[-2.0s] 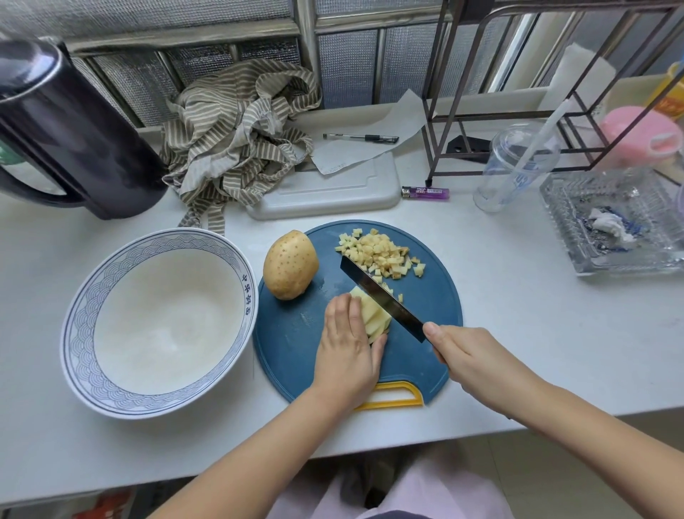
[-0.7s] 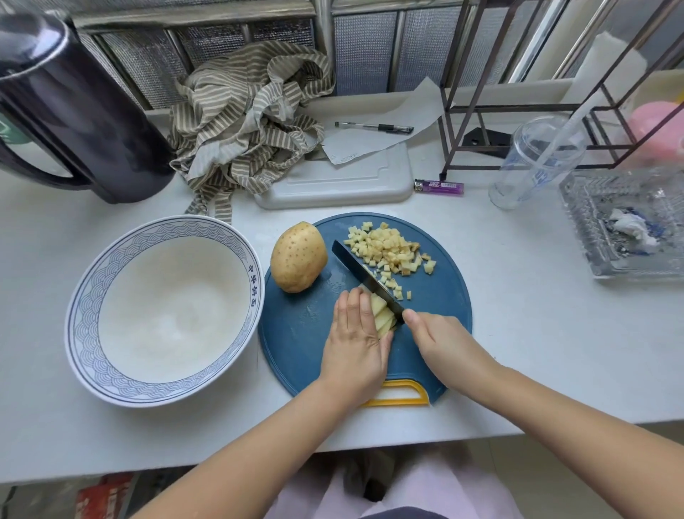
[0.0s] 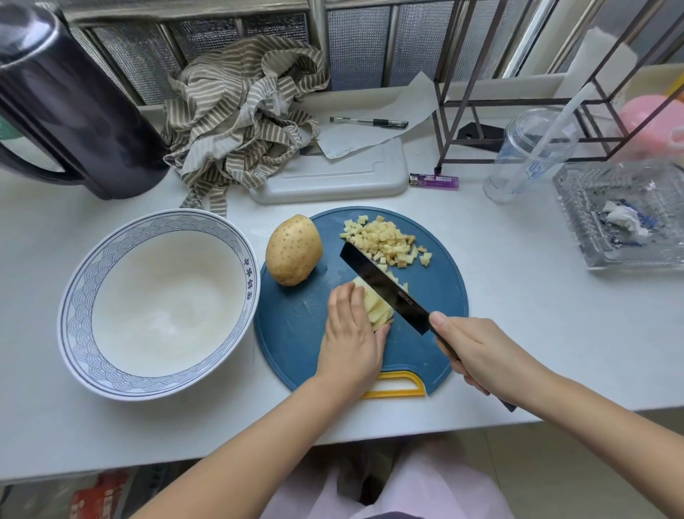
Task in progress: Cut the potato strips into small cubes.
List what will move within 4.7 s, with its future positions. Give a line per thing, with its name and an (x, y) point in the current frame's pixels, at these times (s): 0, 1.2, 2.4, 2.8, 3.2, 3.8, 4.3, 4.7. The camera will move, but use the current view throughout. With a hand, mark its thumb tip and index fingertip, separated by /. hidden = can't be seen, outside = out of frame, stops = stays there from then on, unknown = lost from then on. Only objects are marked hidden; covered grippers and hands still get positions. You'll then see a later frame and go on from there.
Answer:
black kitchen knife: (408, 309) (387, 306) (399, 319) (397, 320) (398, 320) (397, 322) (388, 306) (398, 317)
bunch of potato strips: (375, 303) (375, 304) (369, 307) (372, 306) (372, 307) (372, 305) (365, 310) (362, 311)
left hand: (384, 320)/(356, 289) (383, 321)/(355, 289) (386, 325)/(344, 283) (370, 323)/(351, 297) (385, 329)/(359, 299) (383, 323)/(360, 306) (383, 323)/(360, 306) (375, 335)/(352, 310)
right hand: (431, 311)/(457, 352) (407, 314)/(425, 351) (423, 329)/(443, 371) (422, 334)/(440, 368) (423, 336)/(441, 369) (418, 333)/(431, 368) (406, 310)/(419, 349) (421, 326)/(440, 367)

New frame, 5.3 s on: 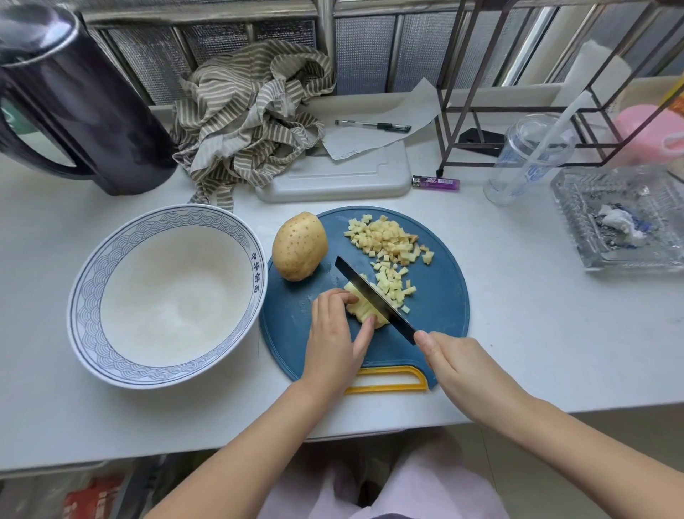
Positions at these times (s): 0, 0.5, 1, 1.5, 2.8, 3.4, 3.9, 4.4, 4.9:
black kitchen knife: (395, 320) (393, 319) (380, 308) (400, 306) (385, 324) (384, 326) (383, 317) (395, 322) (383, 326)
left hand: (372, 315)/(354, 301) (375, 315)/(355, 305) (373, 316)/(355, 307) (367, 317)/(351, 303) (365, 312)/(350, 300) (365, 312)/(350, 300) (366, 313)/(350, 300) (366, 314)/(350, 299) (363, 329)/(345, 306)
right hand: (417, 330)/(437, 368) (414, 324)/(434, 363) (398, 325)/(412, 359) (421, 317)/(436, 359) (405, 329)/(423, 370) (400, 333)/(414, 371) (407, 321)/(419, 365) (414, 330)/(423, 369) (406, 339)/(419, 377)

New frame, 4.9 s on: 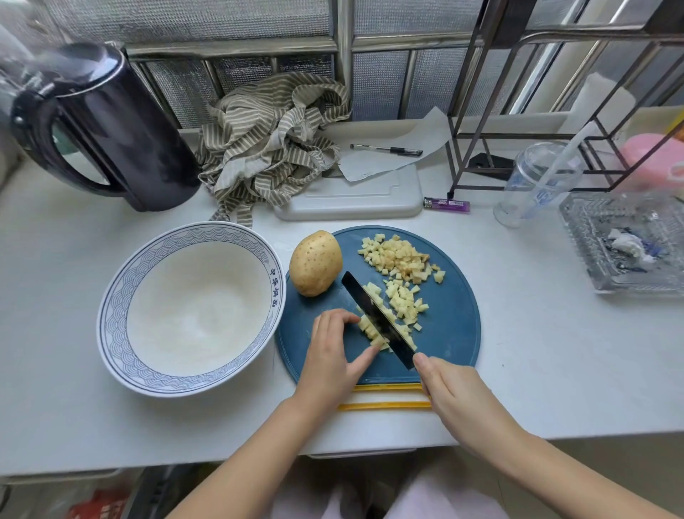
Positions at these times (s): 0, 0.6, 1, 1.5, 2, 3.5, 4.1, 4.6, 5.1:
black kitchen knife: (397, 342) (394, 346) (394, 348) (392, 341) (401, 335) (388, 349) (407, 332) (434, 281) (455, 286)
left hand: (376, 345)/(359, 323) (377, 343)/(363, 324) (376, 341)/(363, 323) (378, 337)/(363, 324) (371, 331)/(363, 324) (361, 325)/(355, 328) (378, 355)/(359, 338) (399, 275)/(385, 276) (388, 244)/(386, 254)
right hand: (420, 355)/(432, 394) (413, 363)/(424, 397) (406, 362)/(420, 398) (409, 349)/(418, 390) (423, 345)/(433, 389) (406, 362)/(407, 393) (429, 339)/(431, 379) (451, 284)/(462, 324) (475, 277)/(487, 324)

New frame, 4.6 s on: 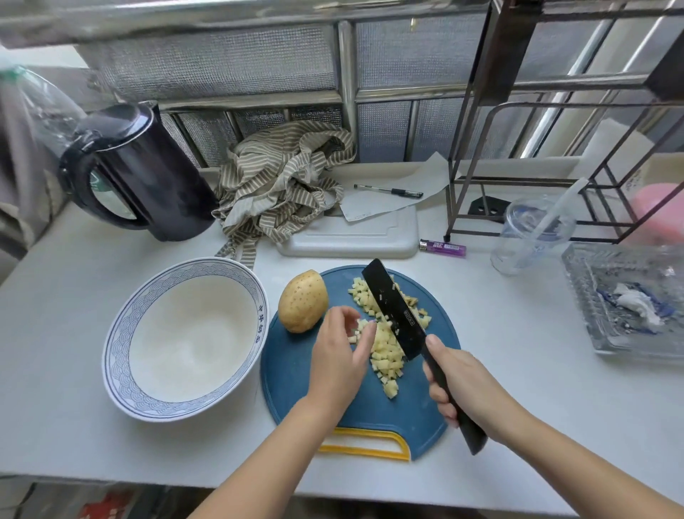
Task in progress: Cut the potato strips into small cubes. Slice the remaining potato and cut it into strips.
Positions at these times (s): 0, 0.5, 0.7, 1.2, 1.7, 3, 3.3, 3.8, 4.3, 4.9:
black kitchen knife: (406, 331) (424, 338) (425, 337) (432, 322) (424, 316) (465, 330) (477, 322) (414, 393) (419, 375) (413, 349)
pile of diced potato: (383, 332) (383, 332) (383, 332) (383, 332) (383, 332) (383, 332) (383, 332) (383, 332) (383, 332) (389, 303)
left hand: (374, 321)/(362, 321) (368, 289)/(369, 296) (393, 277)/(387, 285) (357, 265)/(357, 272) (420, 358)/(431, 288) (412, 361)/(392, 297) (370, 326)/(370, 316) (316, 301)/(303, 274) (326, 315)/(302, 261) (332, 324)/(303, 272)
right hand: (422, 335)/(430, 377) (443, 331)/(453, 380) (439, 329)/(456, 377) (465, 329)/(485, 355) (456, 322)/(461, 304) (518, 339)/(523, 331) (524, 349)/(535, 332) (441, 392)/(460, 420) (447, 369)/(465, 397) (439, 341)/(459, 371)

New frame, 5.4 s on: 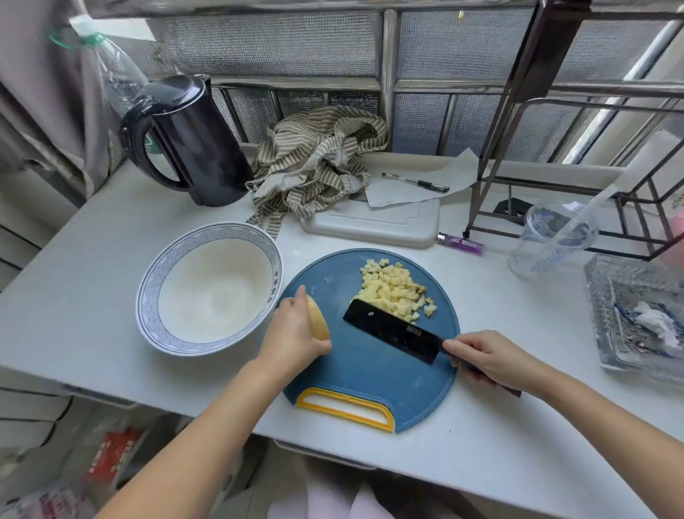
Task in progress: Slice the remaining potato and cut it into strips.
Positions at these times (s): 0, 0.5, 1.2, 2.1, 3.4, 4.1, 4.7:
black kitchen knife: (417, 341) (419, 331) (358, 335) (404, 313) (385, 328) (353, 325) (350, 335)
whole unpeeled potato: (310, 322) (322, 327) (328, 333) hidden (333, 328) (326, 333) (323, 337)
left hand: (329, 340)/(300, 282) (351, 335)/(311, 288) (344, 314)/(315, 294) (409, 307)/(407, 312) (358, 330)/(324, 301) (333, 315)/(316, 305) (329, 311)/(315, 309)
right hand: (442, 342)/(460, 370) (446, 342)/(456, 366) (377, 347)/(360, 345) (414, 330)/(431, 317) (400, 342)/(406, 368) (373, 340)/(381, 369) (361, 358)/(371, 361)

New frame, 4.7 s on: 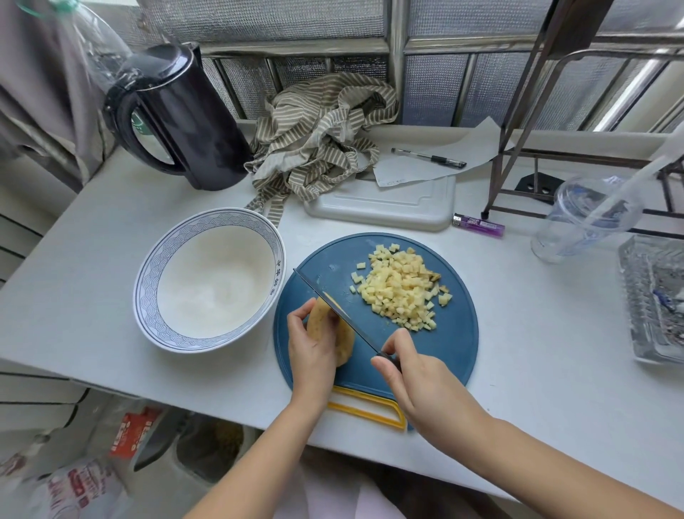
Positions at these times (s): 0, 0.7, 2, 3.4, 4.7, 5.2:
black kitchen knife: (358, 332) (357, 324) (353, 312) (357, 321) (352, 331) (343, 328)
right hand: (370, 358)/(382, 360) (377, 337)/(392, 363) (363, 313)/(385, 357) (365, 320)/(381, 361) (368, 343)/(399, 386) (360, 344)/(383, 387)

